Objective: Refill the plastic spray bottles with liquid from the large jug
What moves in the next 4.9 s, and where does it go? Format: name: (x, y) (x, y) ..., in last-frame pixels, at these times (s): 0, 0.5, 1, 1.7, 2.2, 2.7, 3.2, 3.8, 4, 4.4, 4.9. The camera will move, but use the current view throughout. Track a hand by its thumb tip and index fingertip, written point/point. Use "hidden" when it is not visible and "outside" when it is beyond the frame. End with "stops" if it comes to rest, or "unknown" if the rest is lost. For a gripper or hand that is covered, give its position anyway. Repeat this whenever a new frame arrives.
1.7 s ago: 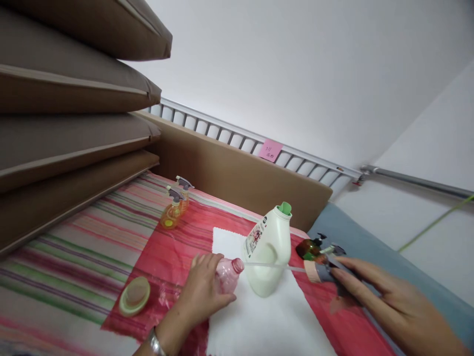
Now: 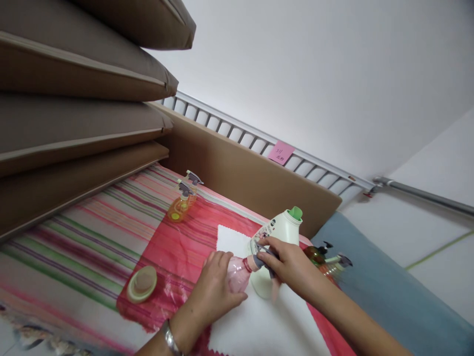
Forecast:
clear pink plastic bottle: (238, 273) (246, 289) (247, 293) (244, 290) (244, 291) (243, 294) (241, 306) (240, 308) (237, 307) stops
pink and gray spray head: (264, 257) (266, 276) (259, 276) (264, 281) (262, 279) stops
left hand: (240, 295)/(236, 258) (249, 312)/(243, 272) (258, 310)/(251, 272) (262, 291)/(257, 282) (261, 290)/(255, 280) (262, 296)/(253, 278) (260, 293)/(256, 279) (263, 301)/(255, 274) (261, 299)/(259, 283) (262, 297)/(261, 283) (264, 303)/(258, 280)
right hand: (260, 250)/(257, 247) (263, 261)/(255, 253) (259, 268)/(251, 259) (271, 287)/(265, 280) (271, 285)/(262, 274) stops

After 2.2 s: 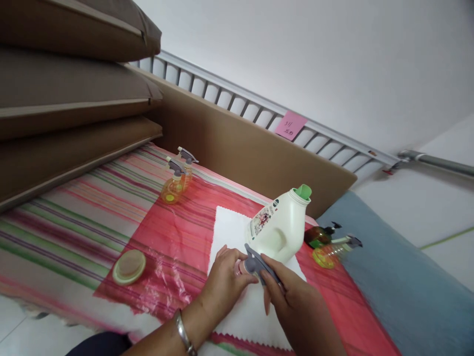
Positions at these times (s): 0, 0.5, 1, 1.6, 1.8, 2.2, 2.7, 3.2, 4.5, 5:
clear pink plastic bottle: (238, 275) (236, 279) (233, 291) (233, 293) (228, 291) (228, 291) (227, 292) (231, 292) stops
left hand: (257, 275)/(250, 264) (257, 281)/(249, 262) (255, 278)/(251, 264) (258, 287)/(251, 258) (256, 284)/(254, 268) (257, 283)/(257, 268) (258, 290)/(254, 264) (256, 285)/(252, 265) (262, 285)/(253, 270) (260, 285)/(255, 267)

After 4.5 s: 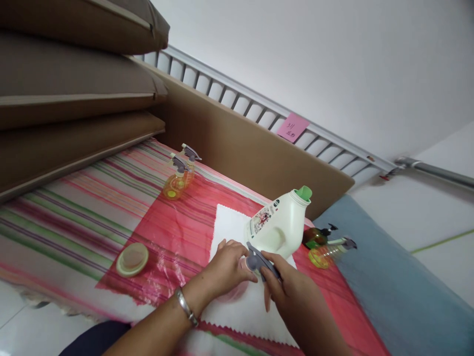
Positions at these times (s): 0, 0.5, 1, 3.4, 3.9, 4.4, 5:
clear pink plastic bottle: (232, 288) (232, 287) (258, 308) hidden hidden hidden (341, 277)
pink and gray spray head: (257, 260) (260, 261) (272, 295) (365, 267) stops
clear yellow plastic bottle: (173, 187) (173, 187) (173, 187) (173, 187) (173, 187) (181, 193) (242, 256)
pale green and gray spray head: (179, 163) (179, 163) (179, 163) (179, 163) (179, 163) (191, 167) (263, 237)
left hand: (262, 280)/(253, 265) (261, 280)/(255, 263) (267, 307)/(281, 295) (256, 287)/(254, 260) (249, 275)/(248, 259) unknown
right hand: (264, 265)/(258, 257) (271, 266)/(264, 253) (282, 300)/(260, 275) unknown

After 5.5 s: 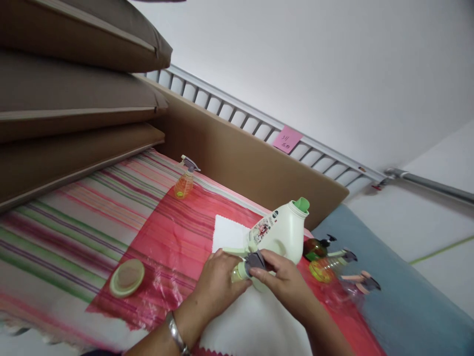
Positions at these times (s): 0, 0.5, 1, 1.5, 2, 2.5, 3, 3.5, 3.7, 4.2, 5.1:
large white detergent jug with green spout: (280, 235) (280, 235) (280, 235) (280, 235) (280, 235) (280, 235) (280, 235) (280, 235) (280, 235) (280, 235) (335, 312)
clear yellow plastic bottle: (238, 274) (231, 296) (232, 298) (229, 306) (228, 292) (236, 288) (234, 286) (238, 278) (231, 280) stops
pale green and gray spray head: (253, 261) (238, 240) (238, 236) (238, 239) (245, 244) (243, 251) (229, 249) (194, 232) (224, 256) (231, 262) (233, 257)
left hand: (251, 279)/(249, 268) (247, 265)/(245, 262) (244, 255)/(250, 254) (247, 261)/(253, 262) (244, 254)/(249, 245) (244, 266)/(243, 251) (242, 253)/(239, 245) (216, 229)/(212, 236) (242, 263)/(236, 259) (243, 275)/(238, 267) (247, 283)/(239, 264)
right hand: (251, 266)/(254, 269) (250, 270)/(244, 254) (238, 304)/(236, 263) (238, 318)/(232, 265) (226, 302)/(234, 262) (222, 298)/(239, 259) (220, 296)/(237, 259) (234, 286)/(249, 265) (224, 288)/(240, 263) (285, 286)/(287, 279) (353, 291)/(354, 312)

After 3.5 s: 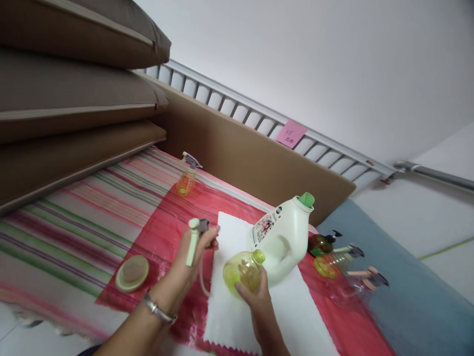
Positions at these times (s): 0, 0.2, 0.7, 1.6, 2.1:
large white detergent jug with green spout: (281, 238) (281, 238) (281, 238) (337, 307) (338, 335)
clear yellow plastic bottle: (242, 274) (235, 276) (237, 278) stops
pale green and gray spray head: (197, 228) (227, 252) (235, 257) (236, 253) (236, 253)
left hand: (219, 225)/(215, 232) (246, 258)/(240, 255) (246, 271)/(242, 263) (251, 279)/(242, 260) (252, 275)/(244, 260)
right hand: (238, 281)/(253, 261) (227, 283)/(244, 259) (290, 282)/(292, 274) (361, 287)/(361, 308) (371, 339)/(347, 327)

